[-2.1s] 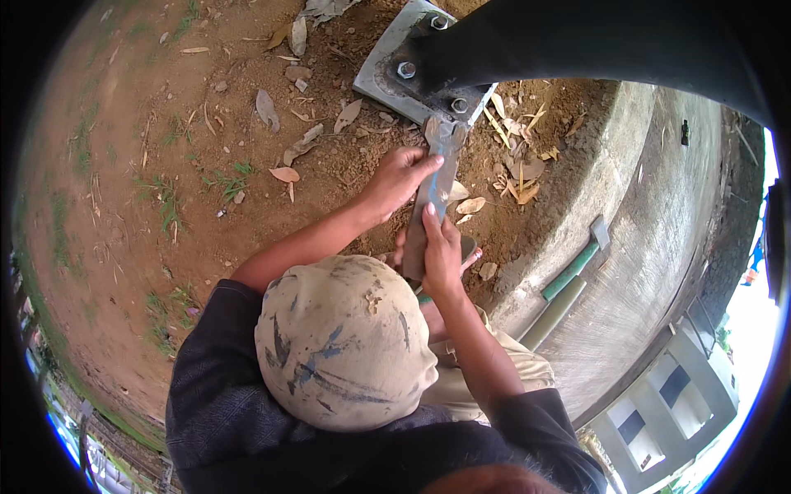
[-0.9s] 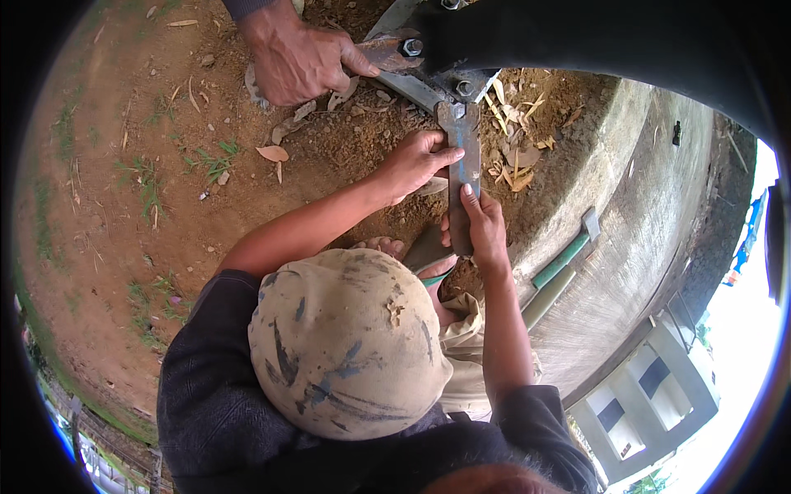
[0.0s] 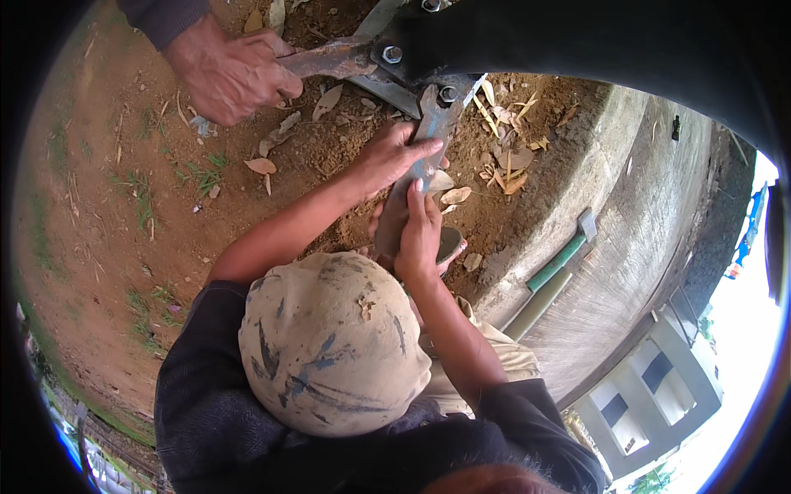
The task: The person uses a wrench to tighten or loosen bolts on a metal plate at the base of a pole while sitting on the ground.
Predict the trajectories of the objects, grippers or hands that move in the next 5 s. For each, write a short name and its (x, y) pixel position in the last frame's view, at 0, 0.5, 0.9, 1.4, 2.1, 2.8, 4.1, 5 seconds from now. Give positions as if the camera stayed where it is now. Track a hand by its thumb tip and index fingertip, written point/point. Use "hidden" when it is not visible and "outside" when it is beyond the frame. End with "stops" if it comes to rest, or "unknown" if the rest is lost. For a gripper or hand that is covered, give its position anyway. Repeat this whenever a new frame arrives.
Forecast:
flat steel wrench with blue stripe: (414, 170) (494, 144) (417, 160) (477, 156) (431, 193) (426, 163) (430, 170) (452, 163)
left hand: (440, 145)/(440, 146) (481, 134)/(484, 142) (445, 134)/(448, 142) (470, 148)/(474, 154) (443, 171)/(440, 176) (447, 133)/(446, 138) (442, 150)/(436, 158) (460, 132)/(466, 140)
right hand: (417, 182)/(397, 191) (503, 151)/(497, 171) (418, 176)/(395, 184) (487, 169)/(474, 187) (437, 208)/(417, 220) (432, 175)/(412, 184) (438, 184)/(414, 198) (461, 174)/(441, 190)

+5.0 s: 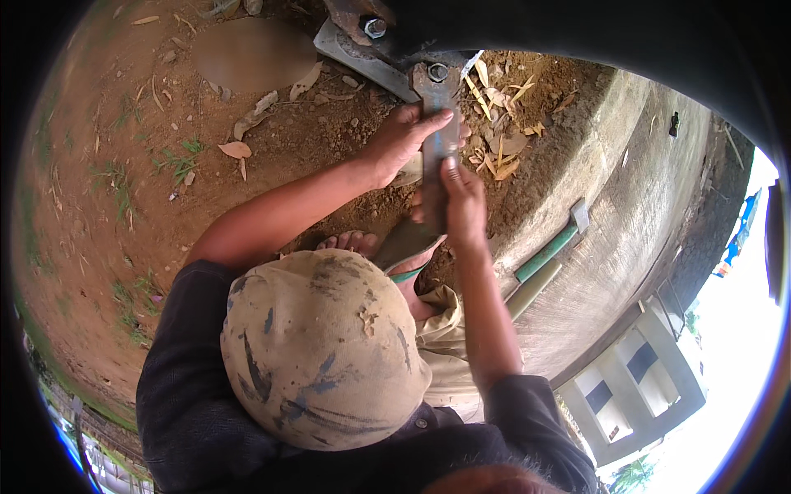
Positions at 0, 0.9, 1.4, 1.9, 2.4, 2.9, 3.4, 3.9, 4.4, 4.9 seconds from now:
flat steel wrench with blue stripe: (440, 146) (476, 128) (397, 134) (390, 137) (373, 131) (347, 133) (409, 157) (506, 107) (508, 102) (415, 142)
left hand: (450, 113)/(456, 121) (466, 102)/(470, 120) (440, 111)/(431, 125) (409, 119)/(396, 113) (303, 285)/(316, 270) (221, 327)/(227, 276) (405, 136)/(401, 137) (477, 103)/(484, 110) (473, 94)/(481, 104) (429, 108)/(435, 110)
right hand: (449, 158)/(427, 174) (486, 133)/(478, 153) (401, 150)/(369, 154) (394, 154)/(367, 159) (366, 141)/(350, 141) (333, 150)/(319, 144) (413, 166)/(395, 176) (509, 105)/(517, 122) (510, 101)/(516, 114) (416, 151)/(397, 160)

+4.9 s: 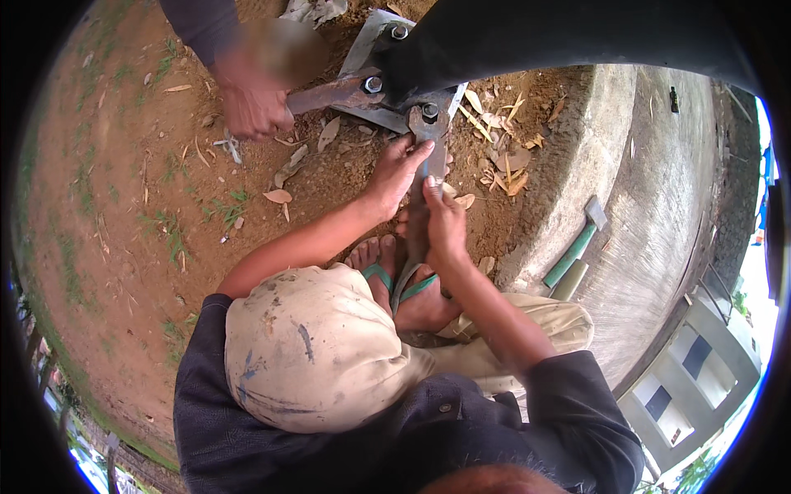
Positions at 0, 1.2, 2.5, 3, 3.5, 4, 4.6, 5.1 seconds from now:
flat steel wrench with blue stripe: (426, 173) (425, 167) (404, 174) (479, 152) (469, 158) (402, 172) (470, 158) (425, 176)
left hand: (432, 141)/(438, 142) (430, 142)/(431, 145) (419, 148)/(415, 153) (454, 143)/(458, 148) (452, 143)/(457, 147) (430, 144)/(433, 149) (460, 140)/(463, 151) (435, 137)/(444, 144)
right hand: (429, 180)/(415, 191) (430, 171)/(416, 183) (409, 173)/(389, 185) (482, 148)/(485, 170) (476, 159)/(471, 181) (412, 165)/(390, 170) (478, 157)/(474, 179) (433, 176)/(412, 188)

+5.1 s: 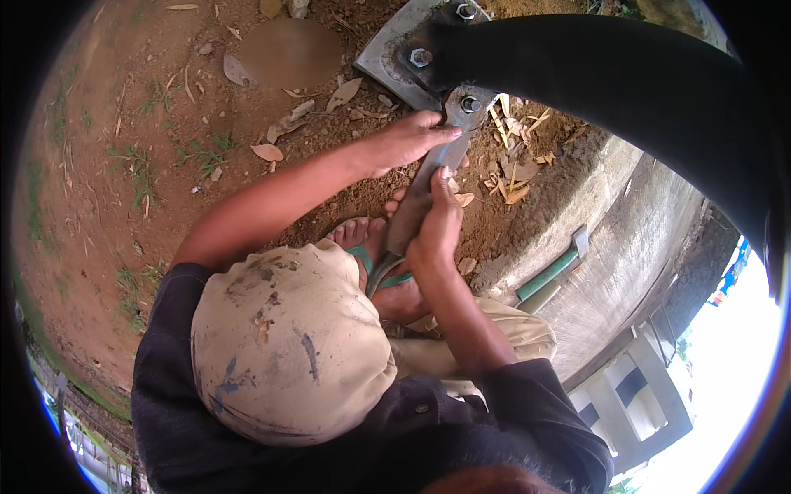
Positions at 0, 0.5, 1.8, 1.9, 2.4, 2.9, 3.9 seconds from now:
flat steel wrench with blue stripe: (435, 167) (463, 185) (412, 161) (411, 182) (510, 170) (521, 153) (475, 161)
left hand: (461, 131)/(462, 137) (470, 154)/(468, 161) (448, 152)/(445, 169) (448, 165)/(446, 183) (194, 205)/(166, 191) (191, 204)/(168, 190) (235, 243)/(223, 204)
right hand: (444, 169)/(417, 175) (467, 189)/(446, 202) (407, 172)/(375, 174) (409, 195)/(380, 196) (520, 183)/(510, 205) (530, 160)/(528, 184) (482, 163)/(475, 185)

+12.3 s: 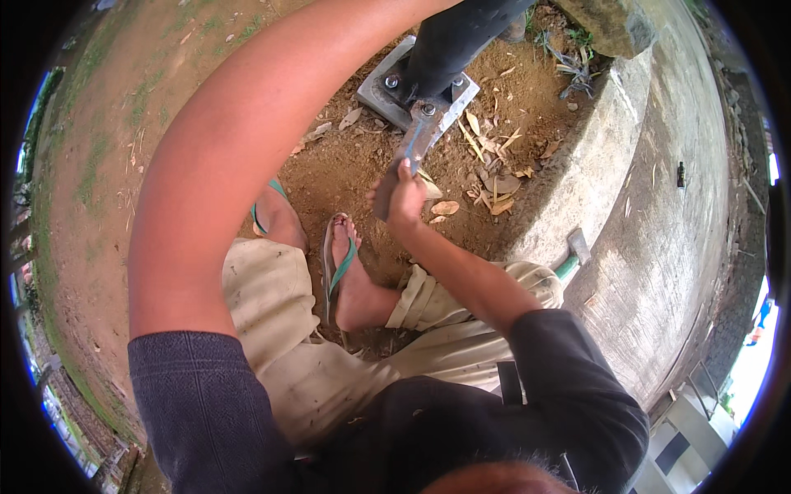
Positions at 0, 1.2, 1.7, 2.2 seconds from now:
flat steel wrench with blue stripe: (407, 156) (475, 144) (461, 159) (396, 155)
right hand: (414, 161)/(403, 175) (480, 146)/(491, 162) (463, 156)/(457, 163) (401, 155)/(393, 161)

